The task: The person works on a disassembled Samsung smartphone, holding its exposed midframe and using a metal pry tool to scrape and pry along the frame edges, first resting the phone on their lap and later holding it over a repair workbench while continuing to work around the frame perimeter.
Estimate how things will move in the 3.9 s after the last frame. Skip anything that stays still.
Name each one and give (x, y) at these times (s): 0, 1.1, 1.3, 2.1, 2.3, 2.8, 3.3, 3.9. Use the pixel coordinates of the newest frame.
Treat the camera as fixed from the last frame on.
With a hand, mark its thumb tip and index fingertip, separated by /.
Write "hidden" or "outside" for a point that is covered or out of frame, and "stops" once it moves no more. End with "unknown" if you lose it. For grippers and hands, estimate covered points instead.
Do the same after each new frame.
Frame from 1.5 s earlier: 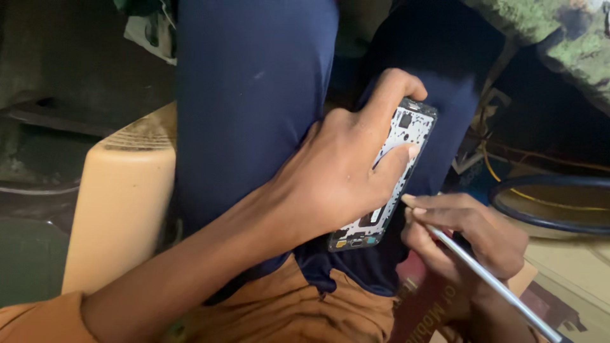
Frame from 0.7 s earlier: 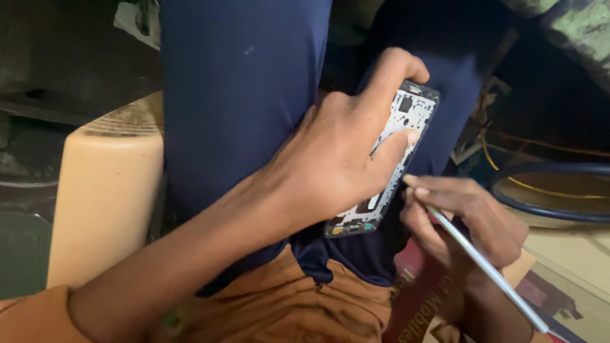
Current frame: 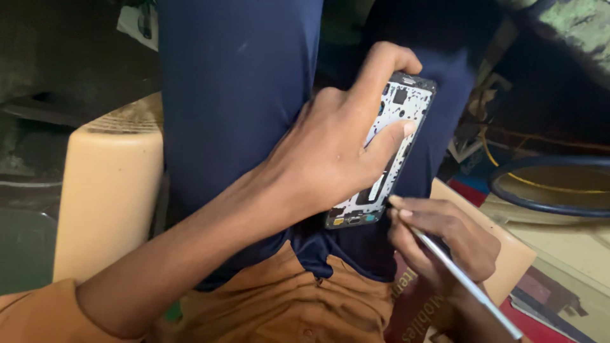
disassembled Samsung smartphone: (381, 151) (383, 112) (385, 117) (400, 120) (420, 115) (389, 134) (385, 137) (381, 140)
silver metal pry tool: (456, 270) (470, 258) (475, 261) (478, 271) (490, 262) (453, 285) (463, 275) (440, 284)
left hand: (401, 123)/(405, 62) (389, 116)/(347, 43) (391, 121)/(349, 52) (404, 122)/(362, 53) (441, 118)/(384, 29) (415, 140)/(408, 136) (411, 142)/(403, 145) (408, 147)/(401, 140)
right hand: (396, 223)/(409, 214) (419, 189)/(442, 188) (422, 204)/(444, 201) (433, 206)/(456, 203) (445, 192)/(468, 194) (407, 226)/(427, 220) (412, 213)/(440, 209) (395, 235)/(423, 224)

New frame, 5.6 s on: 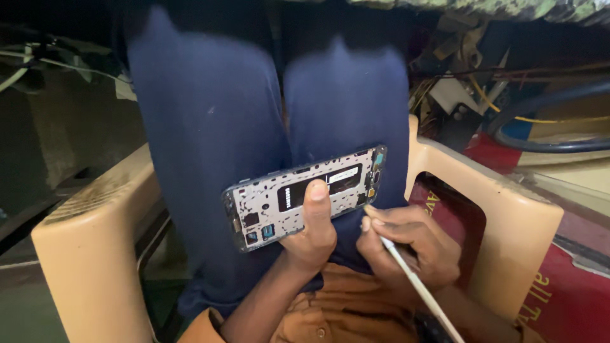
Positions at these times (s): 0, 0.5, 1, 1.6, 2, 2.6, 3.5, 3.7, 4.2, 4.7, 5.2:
disassembled Samsung smartphone: (305, 195) (307, 196) (301, 196) (309, 188) (306, 183) (325, 166) (324, 171) (332, 168) (331, 165) (324, 170) (339, 171)
silver metal pry tool: (415, 278) (428, 277) (416, 280) (436, 251) (437, 230) (437, 258) (467, 271) (434, 280) (407, 290) (448, 308) (391, 271)
left hand: (324, 187)/(313, 175) (323, 190)/(320, 180) (312, 190)/(312, 176) (316, 180)/(322, 172) (315, 174)/(320, 164) (334, 161)/(337, 152) (337, 166)/(342, 161) (344, 167)/(348, 160) (346, 165)/(349, 156) (256, 80)/(360, 85) (275, 101)/(360, 91)
right hand: (362, 224)/(379, 223) (378, 216)/(396, 217) (372, 222)/(390, 221) (386, 213)/(397, 196) (366, 202)/(387, 196) (413, 236)/(381, 210) (422, 209)/(419, 203) (389, 236)/(386, 222) (359, 240)/(358, 232) (385, 240)/(405, 214) (301, 223)/(302, 202)

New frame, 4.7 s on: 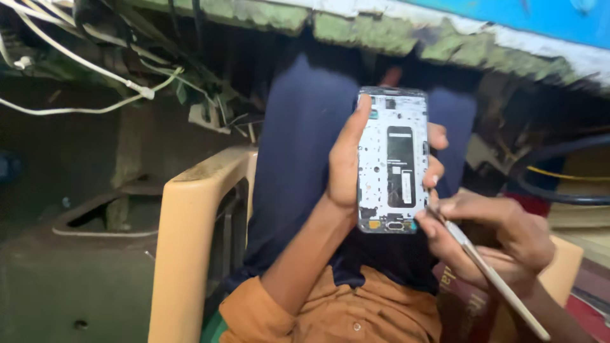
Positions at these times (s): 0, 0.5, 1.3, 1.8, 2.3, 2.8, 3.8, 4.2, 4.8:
disassembled Samsung smartphone: (394, 160) (398, 171) (398, 172) (394, 173) (393, 175) (392, 173) (396, 172) (397, 174) (396, 179)
silver metal pry tool: (486, 272) (444, 227) (443, 228) (439, 230) (428, 248) (419, 273) (428, 268) (436, 237) (444, 224)
left hand: (359, 94)/(428, 105) (358, 116)/(419, 117) (365, 116)/(421, 120) (364, 112)/(420, 120) (366, 110)/(422, 118) (363, 109)/(420, 113) (367, 109)/(424, 113) (373, 116)/(425, 118) (378, 115)/(431, 118)
right hand: (435, 218)/(452, 199) (372, 197)/(379, 176) (371, 193)/(373, 179) (367, 187)/(373, 180) (364, 199)/(372, 200) (357, 224)/(364, 223) (358, 227)/(356, 221) (372, 196)/(378, 193) (382, 179)/(389, 172)

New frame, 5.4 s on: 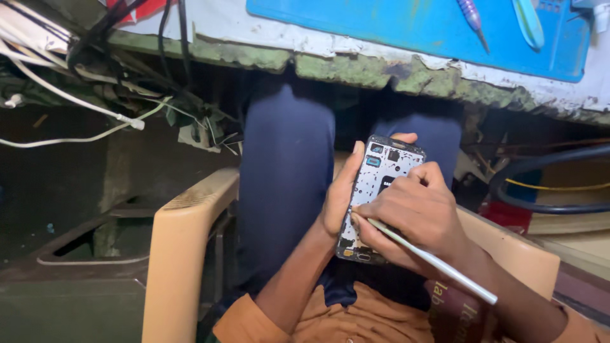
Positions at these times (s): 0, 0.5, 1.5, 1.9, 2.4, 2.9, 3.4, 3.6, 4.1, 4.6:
silver metal pry tool: (425, 255) (439, 213) (441, 210) (439, 213) (441, 209) (439, 214) (443, 209) (429, 210) (433, 216) (446, 242)
left hand: (359, 139)/(411, 137) (361, 149)/(417, 169) (361, 149)/(415, 151) (363, 148)/(414, 157) (362, 149)/(410, 182) (365, 148)/(414, 175) (359, 140)/(410, 140) (358, 138)/(408, 138) (366, 127)/(425, 125) (378, 127)/(444, 134)
right hand: (360, 218)/(364, 215) (385, 172)/(393, 161) (391, 161)/(398, 151) (381, 175)/(387, 165) (388, 164)/(396, 154) (382, 170)/(389, 160) (381, 172)/(386, 164) (375, 179)/(382, 171) (374, 190)/(380, 179) (370, 210)/(378, 200)

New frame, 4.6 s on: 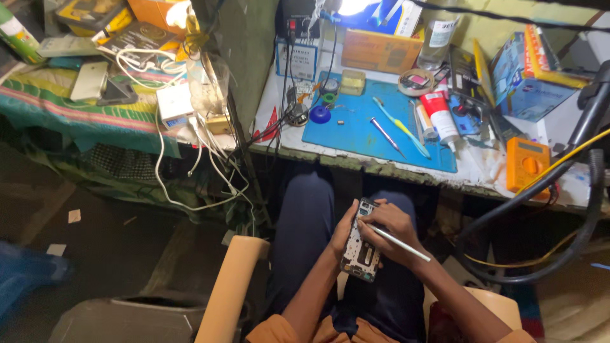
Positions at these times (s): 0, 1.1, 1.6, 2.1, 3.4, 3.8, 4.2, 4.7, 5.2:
disassembled Samsung smartphone: (365, 240) (364, 235) (365, 236) (365, 233) hidden hidden hidden (352, 216) (379, 211)
silver metal pry tool: (396, 240) (388, 264) (388, 262) (389, 268) hidden hidden hidden (392, 218) (413, 240)
left hand: (358, 191)/(394, 197) (352, 193)/(386, 193) (352, 191)/(385, 192) (351, 192)/(385, 190) (310, 168)/(355, 153) unknown
right hand: (353, 222)/(357, 216) (352, 246)/(357, 242) (352, 249)/(355, 242) (353, 257)/(351, 248) (335, 198)/(341, 183) unknown

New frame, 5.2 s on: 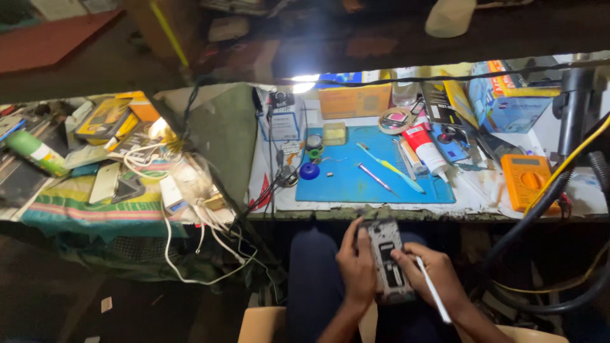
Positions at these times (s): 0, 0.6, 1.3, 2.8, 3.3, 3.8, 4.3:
disassembled Samsung smartphone: (388, 261) (382, 303) outside outside stops
silver metal pry tool: (432, 288) (435, 314) outside outside stops
left hand: (365, 224)/(364, 213) (363, 278)/(362, 258) outside outside outside outside outside
right hand: (392, 254)/(391, 250) (392, 289)/(388, 308) outside outside outside outside outside

